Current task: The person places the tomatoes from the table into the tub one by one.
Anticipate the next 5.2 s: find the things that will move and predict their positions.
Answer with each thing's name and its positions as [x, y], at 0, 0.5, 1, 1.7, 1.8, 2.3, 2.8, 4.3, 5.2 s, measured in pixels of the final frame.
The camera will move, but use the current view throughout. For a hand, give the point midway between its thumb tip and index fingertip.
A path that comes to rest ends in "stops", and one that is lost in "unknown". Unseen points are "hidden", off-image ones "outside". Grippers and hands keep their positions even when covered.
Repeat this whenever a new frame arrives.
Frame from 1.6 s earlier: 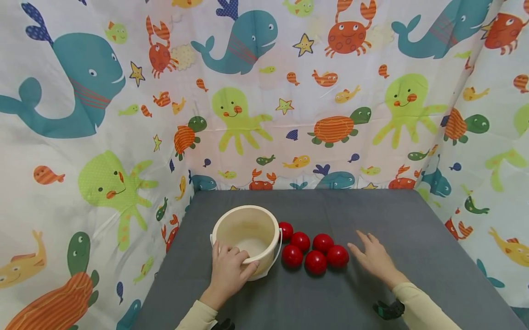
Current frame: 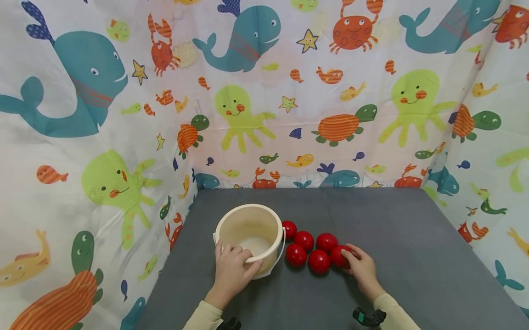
red tomato: [341, 257] [342, 255] [329, 220] [272, 210] [267, 212] [252, 223] [242, 237] [262, 249] [262, 249]
right hand: [345, 246] [347, 244] [334, 209] [276, 199] [271, 201] [253, 213] [241, 227] [246, 223] [351, 202]

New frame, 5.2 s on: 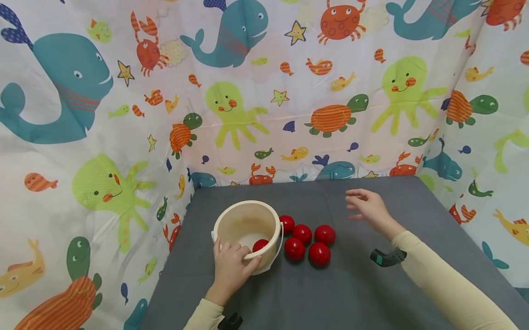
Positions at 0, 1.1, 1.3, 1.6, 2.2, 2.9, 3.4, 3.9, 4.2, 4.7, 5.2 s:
red tomato: [319, 254] [319, 254] [319, 254] [319, 254] [315, 252] [316, 253] [325, 243] [330, 217] [324, 207] [305, 193] [273, 191]
right hand: [346, 195] [337, 238] [331, 241] [327, 243] [320, 244] [321, 244] [330, 235] [335, 209] [330, 197] [312, 185] [280, 183]

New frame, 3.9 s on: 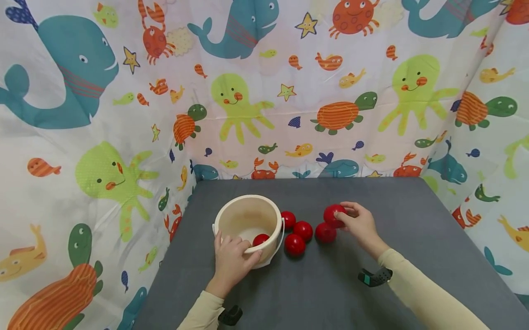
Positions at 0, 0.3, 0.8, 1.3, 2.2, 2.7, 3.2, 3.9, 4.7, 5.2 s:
red tomato: [335, 216] [329, 205] [311, 191] [279, 188] [246, 211] [243, 221] [243, 228] [250, 245] stops
right hand: [338, 207] [335, 196] [316, 183] [284, 180] [248, 203] [244, 213] [242, 220] [244, 218] [299, 190] [353, 199]

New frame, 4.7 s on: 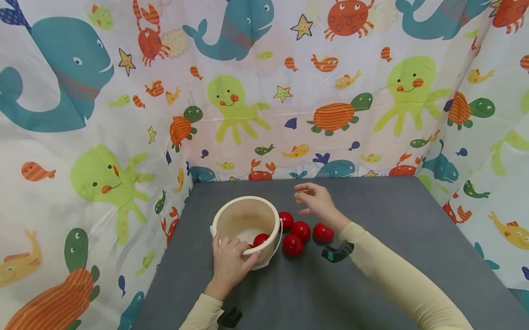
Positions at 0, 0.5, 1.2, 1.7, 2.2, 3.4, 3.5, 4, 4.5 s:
red tomato: [323, 233] [323, 233] [323, 233] [323, 233] [322, 233] [322, 235] [322, 235] [323, 234] [321, 213]
right hand: [297, 191] [350, 198] [346, 218] [332, 224] [326, 224] [326, 227] [326, 227] [327, 225] [325, 206]

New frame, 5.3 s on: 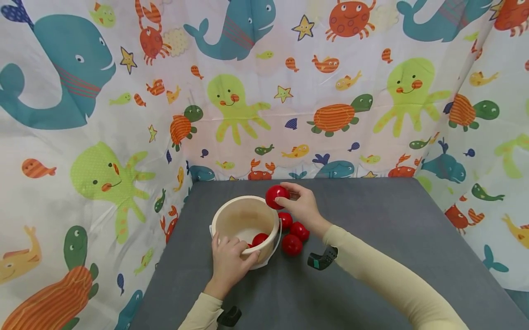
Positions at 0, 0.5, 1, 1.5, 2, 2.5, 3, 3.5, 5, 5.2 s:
red tomato: [277, 197] [255, 204] [246, 214] [243, 224] [243, 228] [247, 239] stops
right hand: [281, 191] [259, 197] [249, 207] [244, 216] [243, 222] [243, 221] [244, 219] [275, 202] [318, 224] [312, 226]

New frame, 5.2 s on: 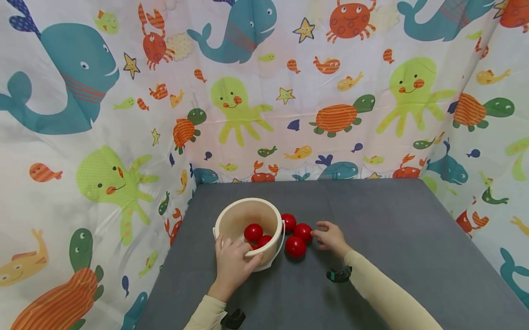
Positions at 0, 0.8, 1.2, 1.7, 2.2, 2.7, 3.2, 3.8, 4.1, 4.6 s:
red tomato: [303, 233] [302, 232] [302, 232] [308, 234] [315, 228] [323, 212] [303, 194] [275, 199] [265, 204] [247, 211]
right hand: [315, 226] [305, 224] [304, 225] [310, 225] [318, 219] [326, 203] [308, 186] [279, 191] [269, 195] [251, 203]

